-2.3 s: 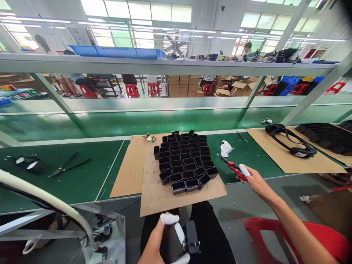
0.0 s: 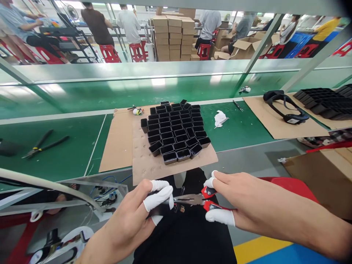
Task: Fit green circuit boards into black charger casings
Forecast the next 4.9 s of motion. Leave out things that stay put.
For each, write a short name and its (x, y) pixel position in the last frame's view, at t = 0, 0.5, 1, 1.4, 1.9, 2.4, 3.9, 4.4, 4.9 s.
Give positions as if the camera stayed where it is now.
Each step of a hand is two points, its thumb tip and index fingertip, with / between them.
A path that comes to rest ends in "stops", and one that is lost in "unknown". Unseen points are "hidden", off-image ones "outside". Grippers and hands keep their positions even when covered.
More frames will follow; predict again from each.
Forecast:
red-handled pliers: (205, 199) (204, 202) (202, 200) (194, 191) (158, 158) (148, 144) (134, 134) (207, 122) (217, 135)
black charger casing: (161, 206) (159, 208) (156, 205) (149, 199) (113, 170) (111, 151) (97, 151) (95, 149) (104, 144)
circuit board with black end cap: (178, 205) (180, 207) (179, 205) (172, 198) (142, 168) (139, 150) (126, 144) stops
left hand: (155, 204)/(172, 190) (150, 207)/(172, 201) (152, 203)/(168, 198) (144, 196)/(160, 193) (110, 173)/(118, 160) (117, 155)/(117, 147) (112, 149)/(105, 146) (112, 146)/(97, 147) (119, 143)/(102, 143)
right hand: (211, 214)/(223, 204) (219, 205)/(217, 204) (223, 201)/(217, 199) (217, 191)/(208, 190) (166, 156)/(162, 155) (148, 143)/(145, 139) (126, 138)/(129, 132) (199, 124)/(199, 123) (220, 139)/(221, 137)

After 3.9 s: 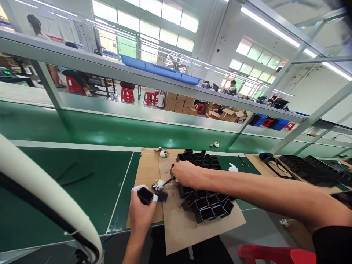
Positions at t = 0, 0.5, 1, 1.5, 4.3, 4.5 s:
red-handled pliers: (171, 178) (240, 173) (240, 182) hidden (243, 186) (243, 186)
black charger casing: (145, 196) (143, 194) (149, 190) (149, 171) (166, 171) (166, 171)
black charger casing: (176, 170) (176, 170) (176, 170) (176, 170) (207, 257) (208, 250)
circuit board with gray USB cap: (163, 153) (163, 153) (163, 153) (163, 155) (225, 225) (226, 229)
left hand: (153, 194)/(146, 189) (154, 191)/(138, 190) (160, 187)/(143, 185) (156, 171)/(146, 168) (216, 257)/(195, 232) (215, 258)/(199, 230)
right hand: (173, 184)/(175, 177) (243, 181)/(237, 179) (245, 194)/(245, 192) (173, 152)/(175, 149) (233, 232)/(227, 209) (240, 230)/(223, 210)

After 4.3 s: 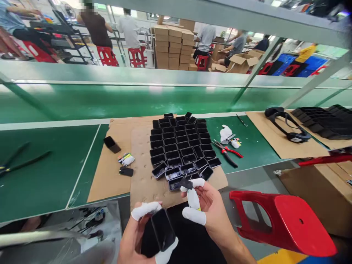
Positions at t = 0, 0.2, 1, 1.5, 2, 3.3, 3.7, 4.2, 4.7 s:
black charger casing: (159, 232) (160, 227) (172, 233) (169, 231) stops
circuit board with gray USB cap: (192, 195) (189, 201) (189, 229) (187, 231) (183, 232) (188, 232) (187, 234) (184, 233) (188, 232)
left hand: (168, 233)/(152, 208) (164, 236)/(152, 208) (170, 240)/(166, 206) (174, 238)/(169, 204) (168, 240)/(165, 205) (176, 236)/(169, 203) (174, 240)/(168, 206) (176, 241)/(168, 205) (175, 237)/(168, 203)
right hand: (179, 219)/(187, 186) (184, 222)/(182, 188) outside/(178, 209) outside/(175, 211) outside/(171, 213) outside/(176, 211) outside/(174, 216) outside/(172, 217) outside/(178, 211)

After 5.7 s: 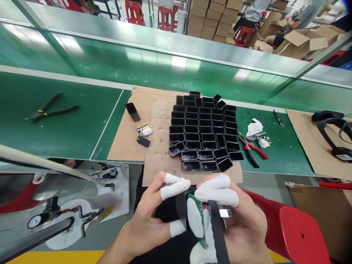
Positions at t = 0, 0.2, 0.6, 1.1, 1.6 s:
circuit board with gray USB cap: (200, 219) (200, 219) (199, 218) (197, 215) (173, 185)
left hand: (187, 217)/(189, 186) (188, 218)/(189, 185) (188, 218)/(188, 184) (190, 218)/(191, 184) (161, 214)/(170, 184)
right hand: (188, 234)/(199, 203) (189, 232)/(199, 203) (193, 222)/(198, 200) (183, 233)/(193, 195) (187, 242)/(190, 176)

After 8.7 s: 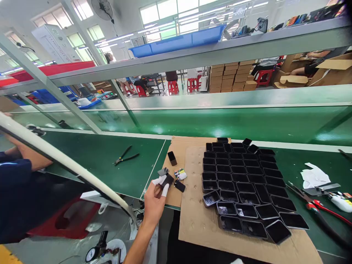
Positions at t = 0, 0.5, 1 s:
black charger casing: (168, 181) (167, 194) (183, 208)
circuit board with gray USB cap: (163, 174) (167, 189) (188, 207)
left hand: (168, 185)/(165, 180) (157, 205)/(163, 190) (179, 211)/(182, 202)

